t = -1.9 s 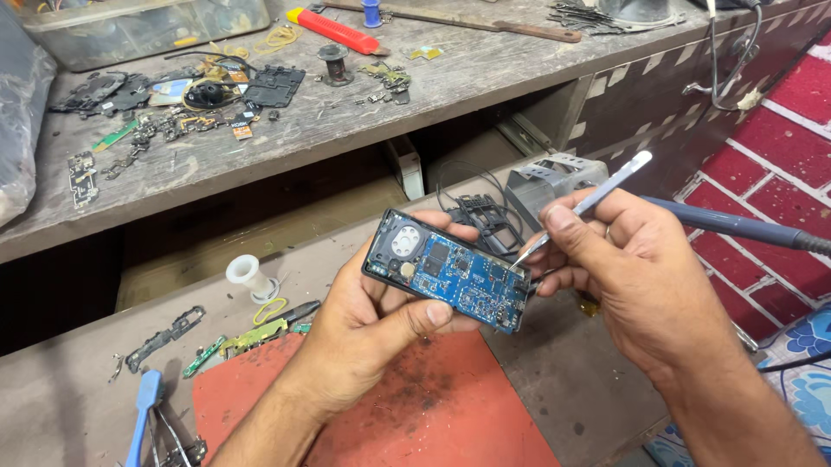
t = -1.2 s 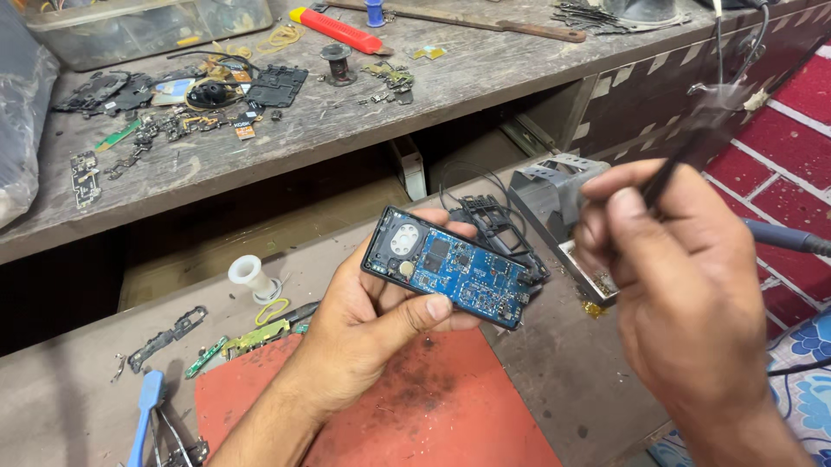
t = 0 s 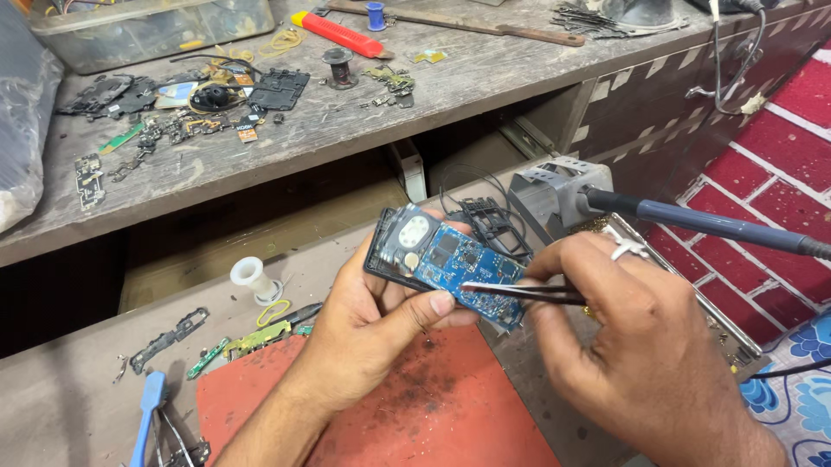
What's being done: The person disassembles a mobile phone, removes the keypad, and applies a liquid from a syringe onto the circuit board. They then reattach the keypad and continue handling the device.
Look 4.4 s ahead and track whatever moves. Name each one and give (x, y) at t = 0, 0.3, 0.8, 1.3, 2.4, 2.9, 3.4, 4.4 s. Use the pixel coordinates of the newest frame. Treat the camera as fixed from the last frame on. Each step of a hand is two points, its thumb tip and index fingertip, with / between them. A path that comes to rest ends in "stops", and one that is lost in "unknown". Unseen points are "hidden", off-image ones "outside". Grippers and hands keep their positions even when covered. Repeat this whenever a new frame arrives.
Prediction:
metal tweezers: (526, 292) (522, 298) (559, 282) (554, 240) (566, 239) (581, 231) (554, 232) (523, 304)
blue circuit board with screen: (457, 263) (465, 262) (488, 244) (518, 221) (529, 216) (548, 203) (516, 215) (445, 247)
black phone front housing with keys: (422, 283) (426, 283) (433, 261) (423, 265) (462, 253) (516, 233) (491, 243) (491, 243)
white keypad dome sheet: hidden hidden hidden (529, 264) hidden hidden (535, 256) (459, 291)
left hand: (445, 295)/(442, 221) (452, 300)/(455, 236) (414, 259)/(364, 182) (402, 253)/(381, 186) (438, 251)/(417, 192) (500, 226)/(474, 186) (492, 209)/(499, 153) (434, 254)/(422, 198)
right hand: (530, 305)/(537, 277) (494, 329)/(520, 257) (526, 307)/(528, 267) (557, 265)/(537, 293) (560, 261)/(543, 247) (580, 253)/(562, 251) (567, 260)/(532, 291) (473, 271)/(480, 254)

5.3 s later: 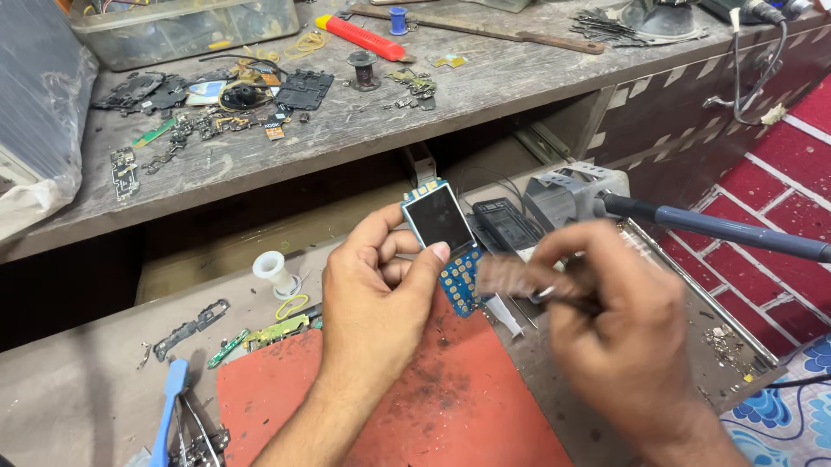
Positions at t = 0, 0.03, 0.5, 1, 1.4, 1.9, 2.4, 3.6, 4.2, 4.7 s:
metal tweezers: (571, 298) (582, 288) (563, 249) (555, 273) (567, 274) (606, 256) (603, 256) (574, 265) (515, 256) (591, 213)
blue circuit board with screen: (449, 246) (448, 246) (451, 248) (456, 249) (457, 247) (474, 262) (475, 278) (425, 327) (421, 320) (444, 321)
white keypad dome sheet: (506, 275) (515, 263) (522, 222) (520, 238) stops
translucent labelled syringe: (495, 304) (495, 304) (495, 304) (495, 304) (495, 304) (495, 304) (495, 304) (495, 304) (495, 304) (485, 288)
left hand: (439, 247)/(431, 208) (438, 247)/(429, 208) (440, 251)/(428, 218) (443, 252)/(426, 219) (444, 247)/(421, 223) (449, 263)/(410, 217) (451, 312)/(464, 245) (428, 364)/(413, 294) (425, 350)/(417, 293) (443, 289)/(483, 269)
right hand: (562, 278)/(550, 254) (565, 267)/(557, 241) (560, 225)/(558, 215) (545, 257)/(547, 244) (538, 264)/(540, 237) (543, 272)/(535, 258) (544, 276)/(532, 260) (528, 274)/(519, 263) (506, 285)/(491, 282) (586, 239)/(555, 240)

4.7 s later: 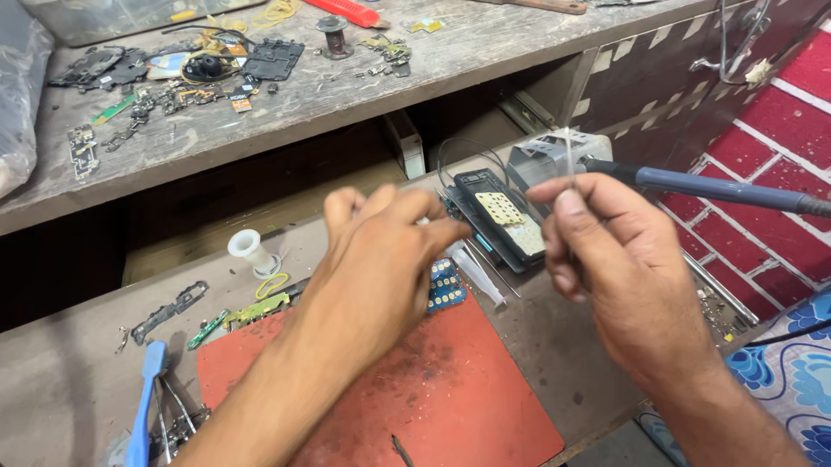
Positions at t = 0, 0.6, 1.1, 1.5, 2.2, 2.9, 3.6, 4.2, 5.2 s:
metal tweezers: (570, 175) (596, 184) (578, 217) (556, 229) (516, 259) (524, 268) (520, 274) stops
translucent labelled syringe: (458, 253) (463, 203) (418, 138) (414, 176) (396, 173) (419, 195) (421, 198) (425, 199) (427, 201)
left hand: (421, 259)/(462, 238) (420, 211)/(445, 196) (412, 172)/(315, 25) (414, 210)/(345, 72) (404, 206)/(314, 62) (426, 228)/(375, 92) (428, 228)/(384, 95) (432, 228)/(396, 96) (433, 233)/(400, 100)
right hand: (565, 202)/(534, 205) (583, 215)/(556, 209) (530, 229)/(516, 225) (503, 243)/(499, 215) (489, 278)/(487, 281) (515, 267)/(505, 238) (505, 273)/(502, 247) (507, 275)/(503, 244) (508, 277)/(504, 239)

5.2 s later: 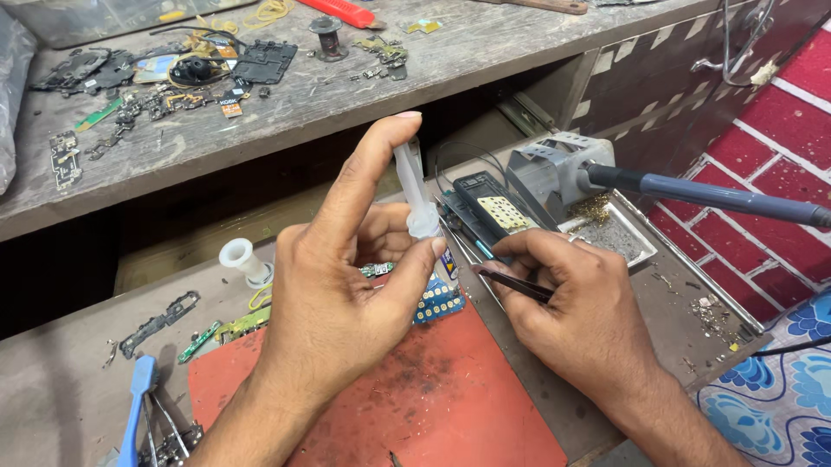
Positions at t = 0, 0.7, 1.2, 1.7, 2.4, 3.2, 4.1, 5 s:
metal tweezers: (519, 284) (518, 285) (519, 285) (520, 284) (537, 267) (571, 250) (609, 235) (614, 232)
blue circuit board with screen: (426, 301) (426, 301) (426, 301) (426, 301) (426, 301) (426, 301) (405, 300) (396, 272)
translucent labelled syringe: (423, 222) (425, 222) (427, 223) (425, 221) (421, 206) (504, 214) (552, 189) (552, 180)
left hand: (430, 244)/(395, 110) (434, 243)/(399, 109) (437, 244)/(399, 106) (435, 243)/(398, 110) (419, 237)/(370, 81) (480, 240)/(502, 180) (402, 332)/(398, 283) (390, 311)/(398, 243)
right hand: (507, 286)/(502, 248) (507, 288)/(502, 250) (507, 289)/(502, 250) (507, 287)/(503, 252) (506, 257)/(504, 214) (510, 237)/(594, 90) (547, 203)/(668, 106) (549, 198)/(669, 103)

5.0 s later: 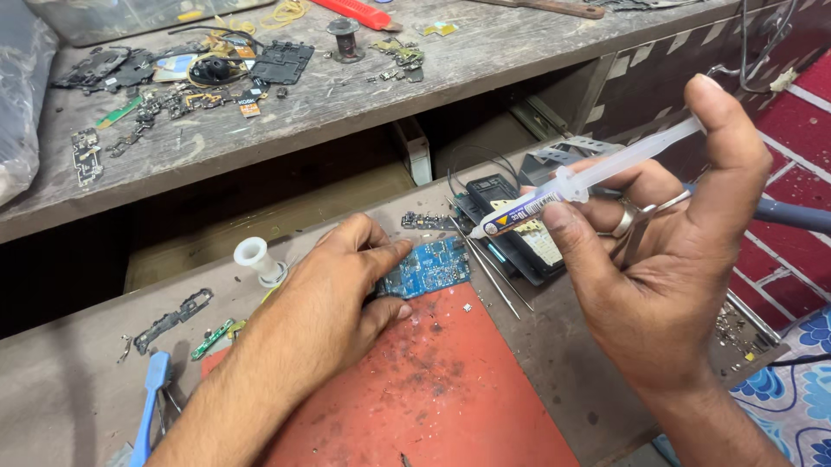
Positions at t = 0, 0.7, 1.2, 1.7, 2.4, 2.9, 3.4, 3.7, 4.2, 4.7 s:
metal tweezers: (634, 239) (777, 201) (794, 207) (800, 214) (601, 240) (607, 269) (595, 296) (587, 300) (585, 325) (591, 321)
blue circuit board with screen: (409, 274) (445, 274) (473, 292) (451, 226) (411, 299) stops
translucent labelled syringe: (570, 185) (637, 161) (649, 166) (654, 170) (544, 196) (546, 212) (533, 230) (527, 234) (524, 244) (528, 246)
left hand: (403, 313)/(411, 245) (428, 308)/(437, 247) (438, 309)/(465, 280) (450, 257)/(444, 201) (416, 328)/(402, 273) (403, 335)/(409, 269) stops
right hand: (566, 204)/(694, 111) (626, 190)/(784, 100) (632, 185)/(820, 80) (640, 195)/(824, 94) (542, 217)/(642, 109) (545, 228)/(645, 124) (536, 247)/(627, 155) (530, 247)/(612, 161) (526, 259)/(611, 181) (530, 259)/(616, 182)

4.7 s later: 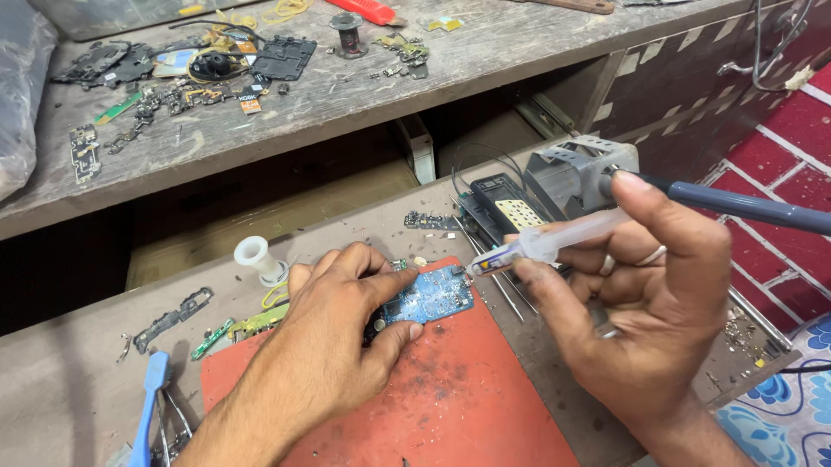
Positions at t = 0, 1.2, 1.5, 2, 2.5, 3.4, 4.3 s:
metal tweezers: (602, 324) (637, 315) (646, 297) (634, 295) (633, 299) (662, 281) (601, 317)
translucent labelled syringe: (538, 246) (553, 228) (555, 221) (545, 220) (543, 222) (566, 213) (529, 231)
right hand: (539, 259)/(631, 181) (557, 247)/(666, 164) (558, 237)/(668, 144) (550, 235)/(650, 142) (546, 236)/(649, 139) (565, 226)/(677, 141) (533, 244)/(627, 158)

